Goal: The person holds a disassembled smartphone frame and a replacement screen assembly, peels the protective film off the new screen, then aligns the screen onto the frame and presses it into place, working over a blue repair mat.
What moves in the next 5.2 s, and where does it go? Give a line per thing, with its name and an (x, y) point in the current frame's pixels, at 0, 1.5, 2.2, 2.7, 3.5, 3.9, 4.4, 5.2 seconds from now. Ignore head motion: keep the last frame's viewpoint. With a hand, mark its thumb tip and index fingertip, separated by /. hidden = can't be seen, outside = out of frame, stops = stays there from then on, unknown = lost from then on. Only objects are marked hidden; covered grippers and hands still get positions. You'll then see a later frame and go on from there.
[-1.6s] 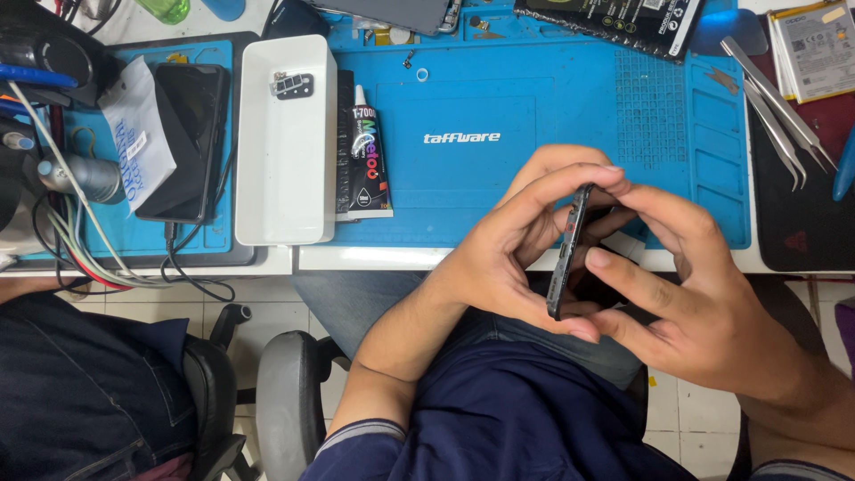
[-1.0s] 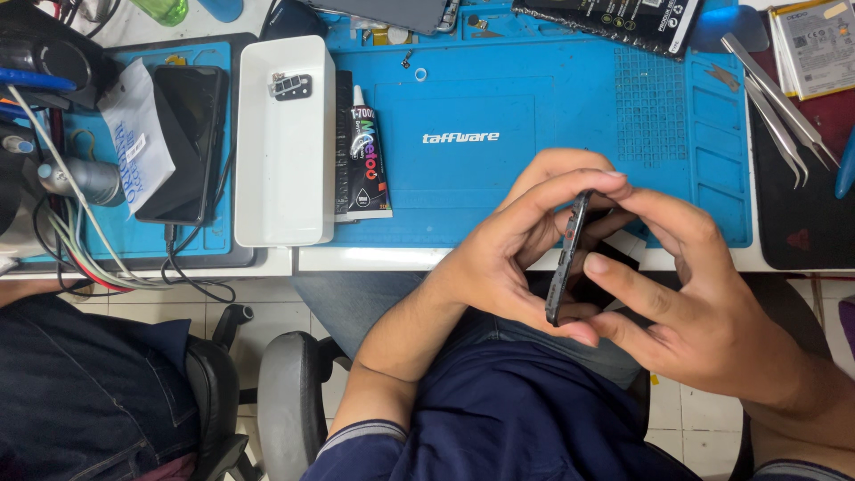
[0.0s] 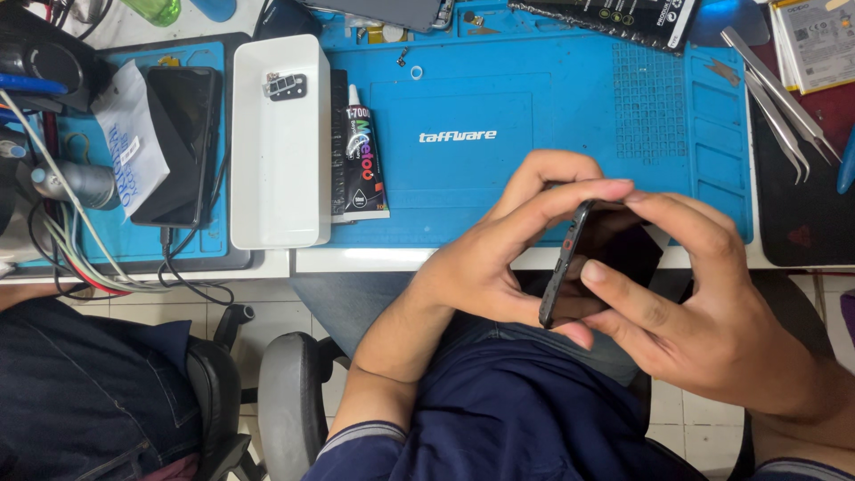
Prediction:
black smartphone with screen assembly: (604, 261) (628, 247) (585, 202) (548, 198) (573, 122) (583, 122) (583, 117) (579, 109)
left hand: (581, 349)/(609, 193) (532, 286)/(581, 185) (457, 231)/(482, 145) (430, 214)/(456, 142) (583, 243)/(521, 122) (589, 238)/(525, 118) (584, 238)/(518, 116) (575, 231)/(510, 114)
right hand: (578, 325)/(579, 273) (598, 280)/(557, 252) (761, 188)/(739, 140) (686, 197)/(669, 192) (655, 221)/(647, 219) (661, 230)/(654, 226) (640, 230)/(638, 200) (632, 223)/(633, 194)

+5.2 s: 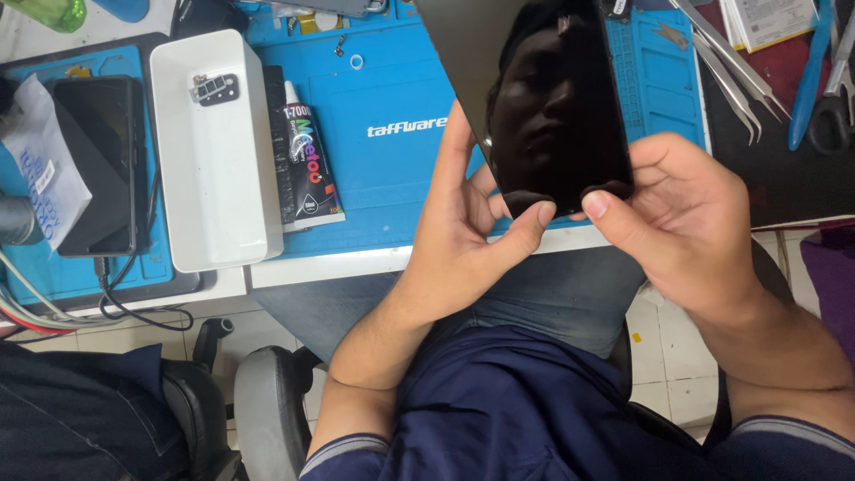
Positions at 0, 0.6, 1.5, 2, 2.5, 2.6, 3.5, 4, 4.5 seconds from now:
black smartphone with screen assembly: (532, 87) (537, 66) (526, 98) (478, 132) (484, 141) (490, 144) (513, 164) (534, 184) (542, 201)
left hand: (540, 214)/(461, 99) (500, 197)/(433, 79) (499, 180)/(423, 83) (485, 152)/(413, 92) (487, 158)/(419, 97) (491, 169)/(424, 101) (521, 186)/(466, 118) (537, 211)/(483, 132) (548, 233)/(490, 147)
right hand: (597, 200)/(595, 171) (596, 189)/(596, 158) (581, 206)/(587, 176) (557, 240)/(554, 213) (568, 245)/(568, 232) (572, 246)/(569, 236) (588, 238)/(588, 245) (598, 240)/(621, 249) (602, 242)/(622, 238)

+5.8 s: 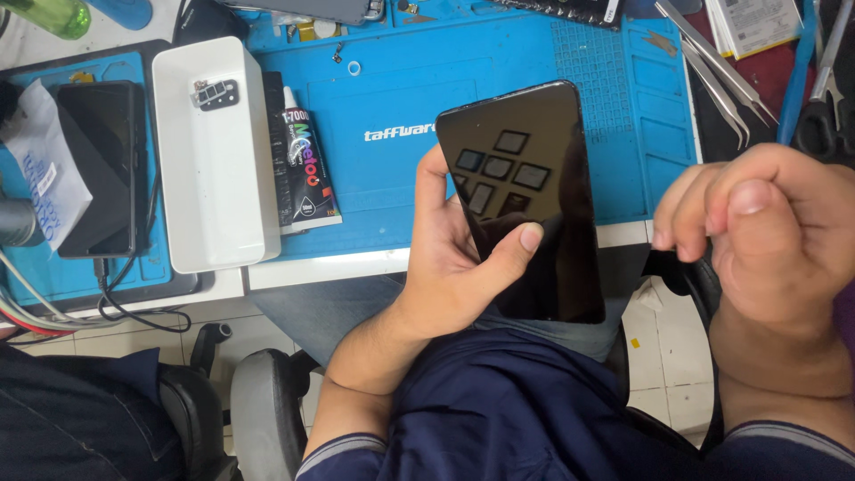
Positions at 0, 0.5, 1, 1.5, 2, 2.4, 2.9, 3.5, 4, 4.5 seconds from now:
black smartphone with screen assembly: (529, 208) (550, 217) (560, 224) (541, 210) (547, 211) (541, 217) (556, 222) (559, 227) (563, 237) (557, 243)
left hand: (530, 234)/(477, 150) (553, 247)/(504, 155) (560, 251)/(516, 163) (544, 236)/(492, 152) (550, 241)/(498, 157) (545, 239)/(499, 149) (555, 248)/(513, 151) (553, 252)/(519, 155) (556, 262)/(526, 168) (518, 280)/(516, 184)
right hand: (740, 176)/(713, 219) (606, 234)/(609, 212) (695, 169)/(676, 193) (619, 222)/(642, 179) (776, 173)/(735, 168) (665, 207)/(690, 146) (736, 180)/(829, 79) (712, 196)/(787, 85) (611, 240)/(627, 151) (600, 260)/(630, 178)

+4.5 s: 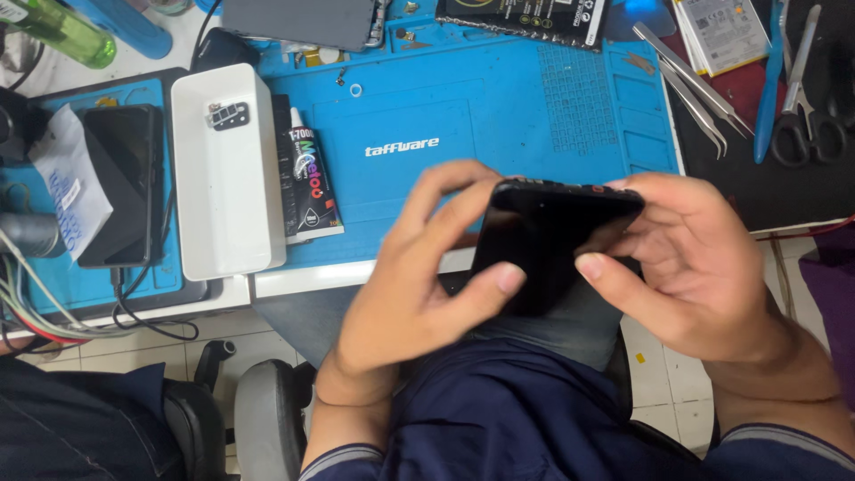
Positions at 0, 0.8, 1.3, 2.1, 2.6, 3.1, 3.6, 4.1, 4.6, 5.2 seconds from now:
black smartphone with screen assembly: (548, 249) (545, 236) (531, 240) (525, 238) (526, 240) (535, 255) (549, 278) (545, 289) (539, 285) (541, 279)
left hand: (510, 283)/(506, 193) (543, 233)/(540, 201) (522, 227)/(524, 194) (521, 218)/(525, 183) (521, 221)/(525, 186) (526, 238)/(532, 208) (530, 253)/(538, 232) (534, 253)/(539, 228) (531, 251)/(538, 219) (527, 251)/(538, 216)
right hand: (591, 265)/(615, 186) (594, 280)/(622, 184) (574, 217)/(578, 192) (573, 208)/(570, 184) (572, 211)/(571, 185) (583, 228)/(583, 204) (595, 259)/(597, 229) (592, 258)/(592, 220) (590, 247)/(597, 195) (597, 239)/(590, 166)

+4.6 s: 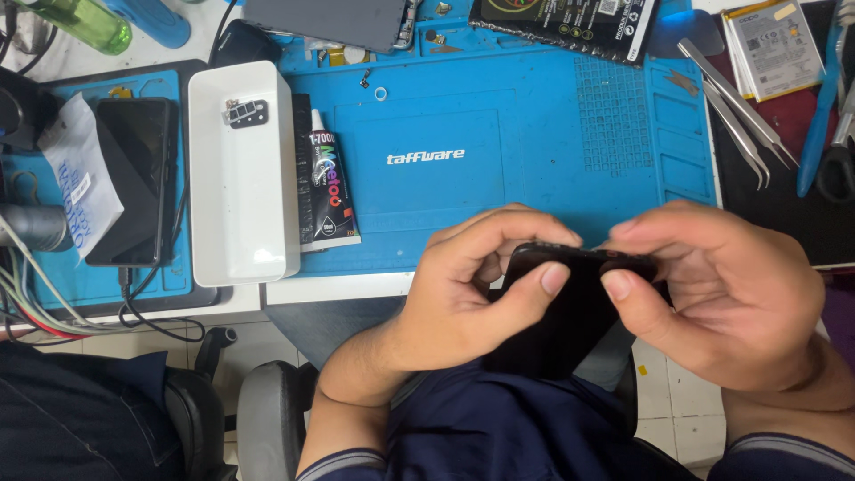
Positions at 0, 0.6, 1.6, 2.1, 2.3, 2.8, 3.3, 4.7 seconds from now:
black smartphone with screen assembly: (561, 311) (563, 304) (529, 216) (444, 149) (456, 149) (473, 153) (482, 154) (477, 174)
left hand: (556, 276)/(565, 243) (551, 275)/(565, 239) (540, 223)/(546, 152) (506, 189)/(439, 133) (505, 198)/(446, 140) (523, 210)/(467, 148) (530, 203)/(480, 134) (505, 185)/(465, 124)
right hand: (616, 275)/(630, 222) (624, 266)/(622, 189) (664, 192)/(655, 118) (542, 234)/(595, 164) (551, 240)/(591, 177) (583, 246)/(611, 209) (580, 269)/(594, 244) (548, 274)/(566, 264)

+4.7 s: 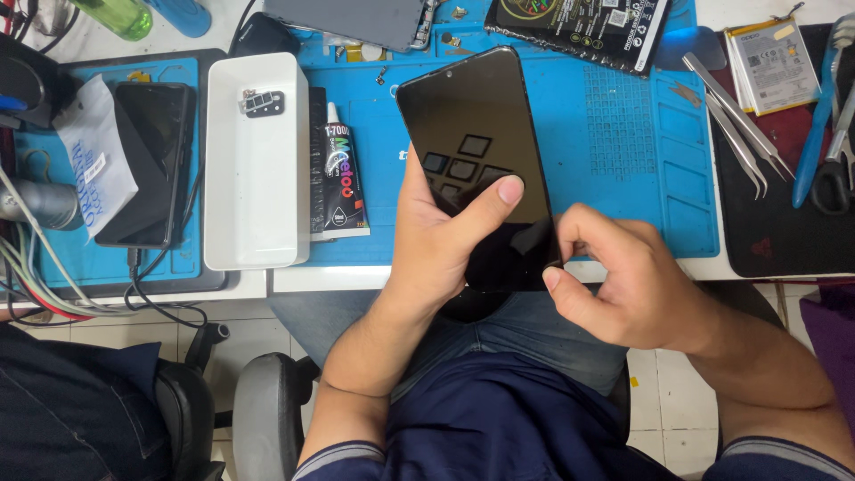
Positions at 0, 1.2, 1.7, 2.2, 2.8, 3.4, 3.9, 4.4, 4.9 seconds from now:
black smartphone with screen assembly: (485, 174) (518, 200) (528, 209) (545, 228) (551, 236) (561, 244) (569, 252) (572, 259) (584, 260)
left hand: (513, 185)/(475, 124) (546, 216)/(516, 146) (554, 224)/(528, 152) (571, 246)/(549, 173) (574, 256)/(553, 183) (586, 268)/(567, 189) (589, 279)/(574, 191) (590, 288)/(578, 208) (587, 292)/(591, 212)
right hand: (550, 275)/(568, 266) (573, 245)/(598, 258) (577, 243)/(609, 262) (597, 234)/(623, 249) (601, 231)/(626, 244) (628, 210)/(649, 248) (636, 207)/(663, 243) (649, 210)/(664, 251) (653, 216)/(630, 194)

